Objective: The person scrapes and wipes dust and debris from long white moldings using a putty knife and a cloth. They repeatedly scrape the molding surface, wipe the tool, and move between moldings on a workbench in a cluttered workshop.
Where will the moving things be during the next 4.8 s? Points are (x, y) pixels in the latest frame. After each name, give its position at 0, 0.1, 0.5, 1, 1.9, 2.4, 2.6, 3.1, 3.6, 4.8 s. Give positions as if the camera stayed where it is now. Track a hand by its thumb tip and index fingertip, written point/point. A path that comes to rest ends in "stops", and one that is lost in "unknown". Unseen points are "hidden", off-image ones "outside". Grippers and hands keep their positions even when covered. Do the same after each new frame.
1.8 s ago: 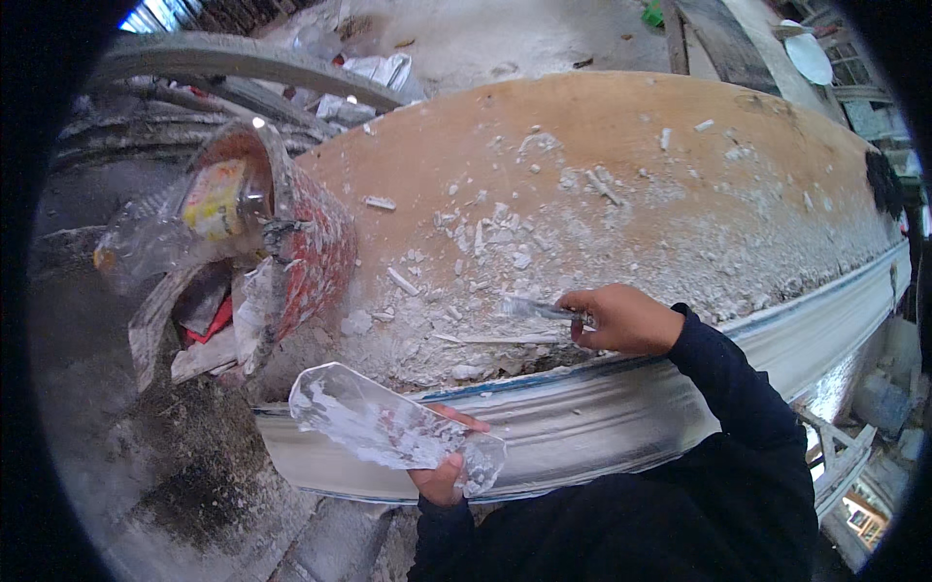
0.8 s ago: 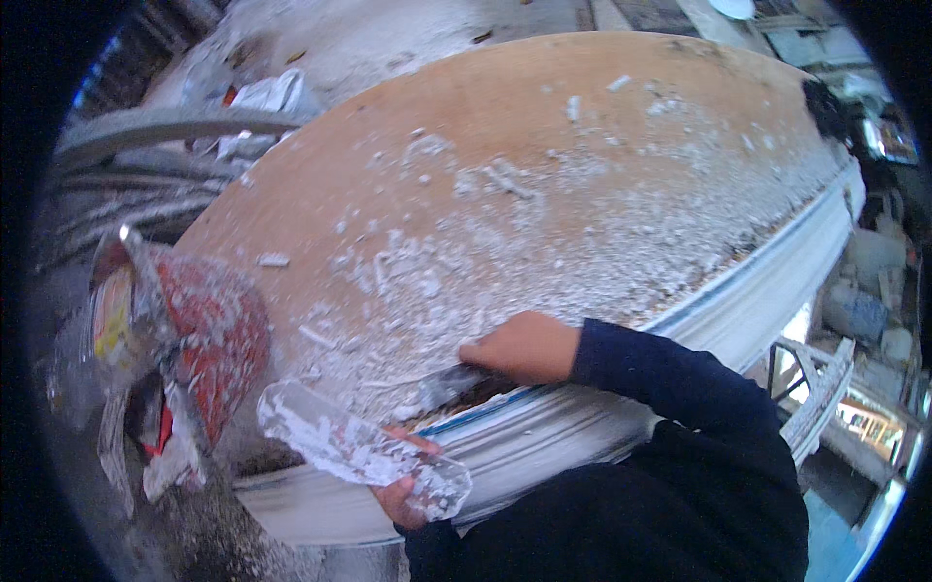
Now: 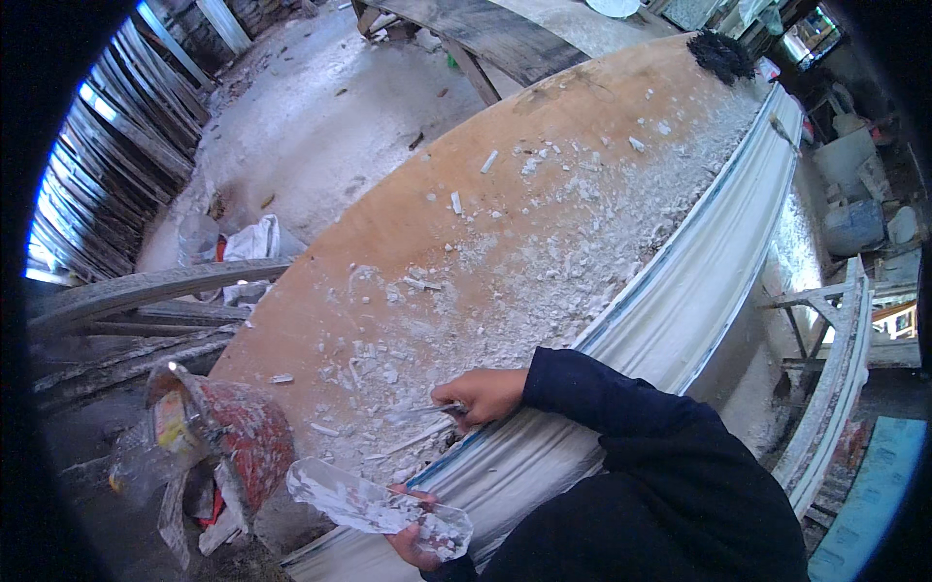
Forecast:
clear plaster-smeared profile plate: (379, 508) (380, 514) (381, 531) (375, 531) (394, 415) (301, 418) (334, 453) (669, 441) (770, 551) (746, 574)
metal putty knife: (437, 407) (440, 401) (386, 407) (398, 383) (415, 381) (377, 341) (465, 323) (720, 448) (738, 575) outside
bunch of thin metal wires: hidden hidden (440, 429) (437, 431) (446, 430) (390, 394) (458, 382) (690, 471) (733, 570) outside
left hand: (414, 527)/(391, 487) (416, 532)/(391, 494) (415, 543)/(383, 508) (408, 545)/(378, 511) (407, 437)/(412, 397) (330, 451)/(333, 405) (358, 482)/(353, 426) (674, 469)/(674, 420) (759, 564)/(762, 554) outside/(746, 569)
right hand: (466, 431)/(445, 412) (462, 428)/(445, 408) (429, 429)/(418, 419) (415, 417)/(414, 408) (422, 415)/(422, 409) (393, 384)/(394, 368) (470, 379)/(469, 356) (697, 480)/(702, 467) (727, 580)/(727, 574) outside

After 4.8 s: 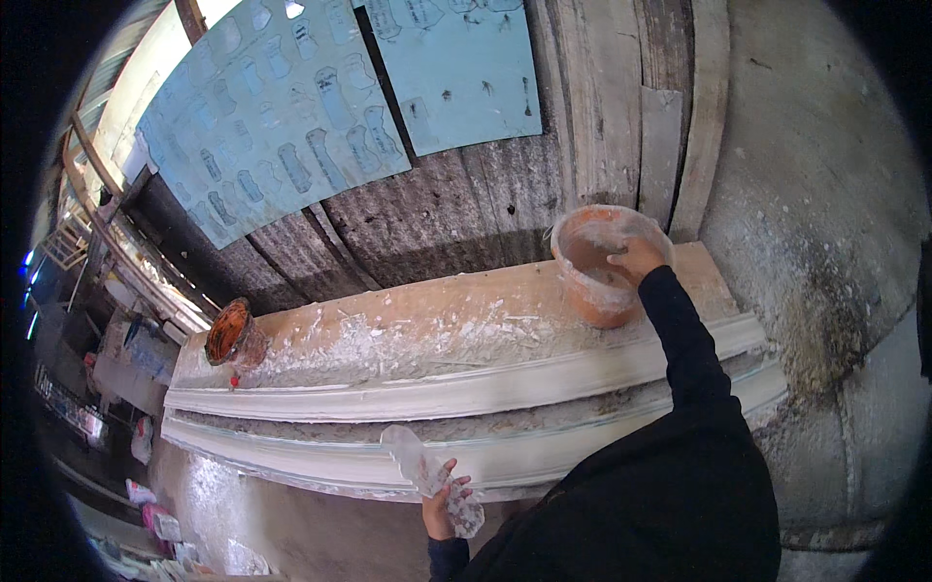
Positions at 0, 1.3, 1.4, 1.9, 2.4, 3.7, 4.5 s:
clear plaster-smeared profile plate: (431, 479) (501, 433) (508, 429) (443, 501) outside (299, 580) (297, 560)
metal putty knife: (609, 242) (655, 195) (662, 231) (488, 501) outside (281, 575) (285, 553)
left hand: (448, 486)/(428, 460) (520, 439)/(501, 423) (516, 436)/(508, 418) (418, 515)/(430, 481) outside outside/(293, 571) (288, 567)/(298, 549)
right hand: (615, 259)/(619, 248) (650, 207)/(648, 182) (651, 246)/(649, 216) (518, 500)/(500, 491) outside (287, 569)/(283, 569) (292, 549)/(286, 547)

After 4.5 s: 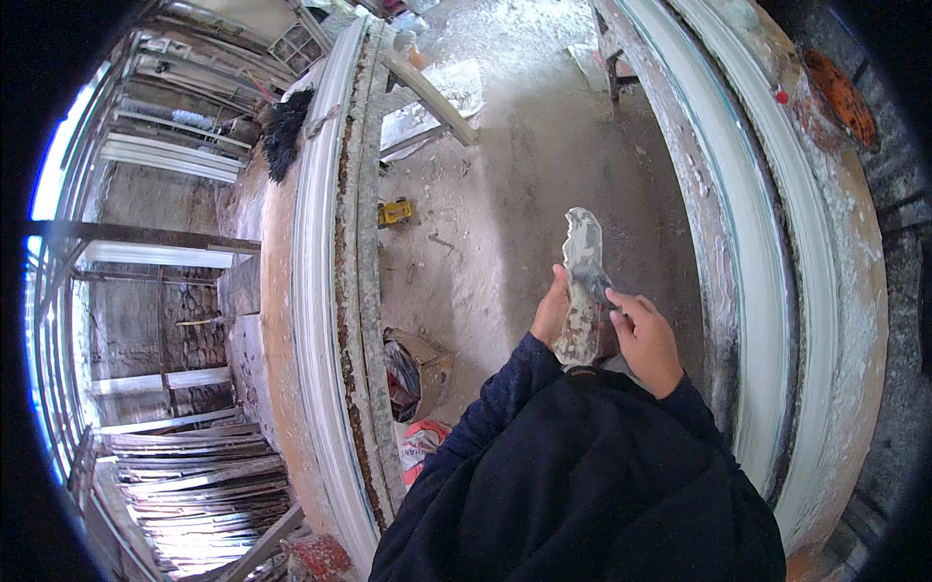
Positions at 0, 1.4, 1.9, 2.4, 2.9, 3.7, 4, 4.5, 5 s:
clear plaster-smeared profile plate: (581, 285) (553, 240) (570, 232) (542, 210) (523, 222) (514, 232) (511, 224) (527, 227) (515, 228)
metal putty knife: (600, 291) (629, 269) (659, 176) (591, 202) (543, 189) (524, 203) (531, 182) (529, 182) (526, 201)
left hand: (558, 270)/(601, 281) (535, 248)/(567, 230) (458, 229)/(535, 210) (528, 238)/(557, 223) (524, 275)/(530, 228) (516, 290)/(519, 238) (516, 280)/(520, 230) (524, 288)/(526, 234) (513, 284)/(517, 235)
right hand: (618, 312)/(614, 291) (617, 280)/(630, 260) (640, 220)/(647, 175) (596, 238)/(604, 192) (555, 228)/(549, 199) (539, 241)/(533, 211) (545, 217)/(536, 188) (540, 218)/(530, 188) (536, 230)/(526, 198)

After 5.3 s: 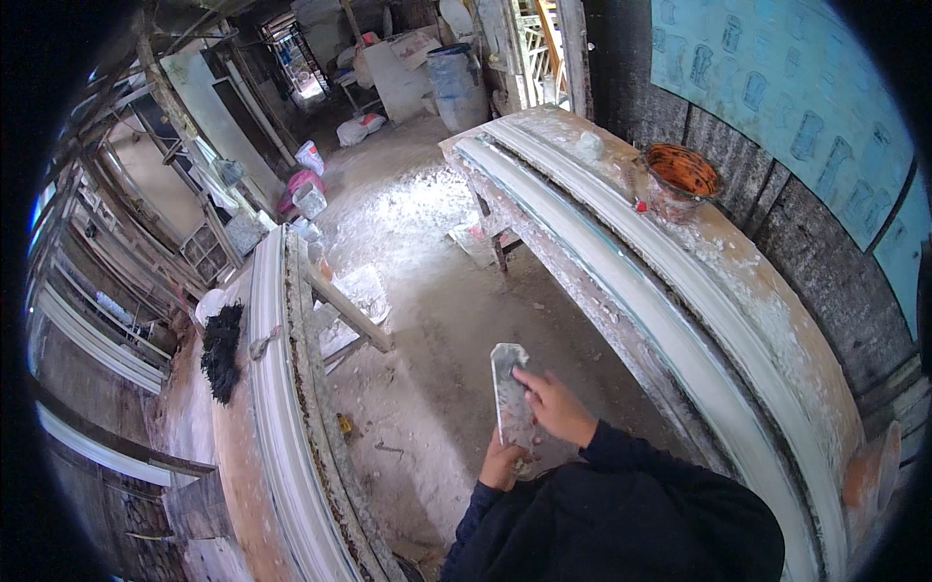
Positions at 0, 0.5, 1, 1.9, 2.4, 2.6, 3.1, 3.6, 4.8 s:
clear plaster-smeared profile plate: (514, 404) (509, 386) (514, 406) (499, 406) (501, 403) (502, 405) (498, 410) (502, 403) (489, 421)
metal putty knife: (518, 372) (521, 435) (524, 355) (505, 422) (544, 361) (545, 376) (532, 369) (538, 369) (510, 379)
left hand: (523, 453)/(514, 410) (518, 438)/(501, 398) (518, 455)/(509, 415) (508, 456)/(496, 421) (515, 453)/(488, 416) (510, 457)/(487, 418) (501, 464)/(485, 424) (516, 452)/(464, 412) (461, 436)/(496, 413)
right hand: (530, 398)/(518, 373) (540, 444)/(533, 424) (537, 377)/(536, 362) (524, 421)/(520, 405) (548, 367)/(545, 363) (545, 383)/(539, 374) (538, 372)/(535, 365) (528, 389)/(534, 361) (521, 397)/(520, 371)

